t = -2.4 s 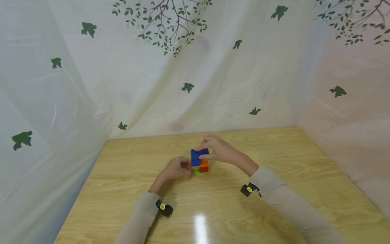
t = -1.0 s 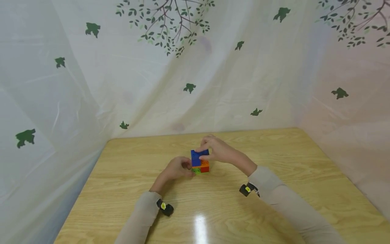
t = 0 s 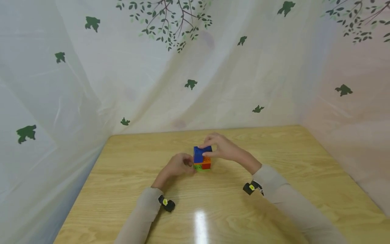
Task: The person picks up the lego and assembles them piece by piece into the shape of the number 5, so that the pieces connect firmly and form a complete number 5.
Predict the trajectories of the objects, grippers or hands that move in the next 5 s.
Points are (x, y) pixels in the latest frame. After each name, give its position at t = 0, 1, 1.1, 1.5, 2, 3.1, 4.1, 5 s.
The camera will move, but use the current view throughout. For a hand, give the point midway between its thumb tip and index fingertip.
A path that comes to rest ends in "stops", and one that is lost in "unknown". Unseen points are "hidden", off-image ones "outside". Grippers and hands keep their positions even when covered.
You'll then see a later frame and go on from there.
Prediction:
flat blue rectangular lego brick: (203, 150) (203, 150) (203, 150) (203, 150) (203, 151) (203, 152) (203, 143) (202, 141)
right hand: (202, 152) (201, 151) (202, 152) (202, 151) (206, 150) (213, 151) (211, 158) (210, 154)

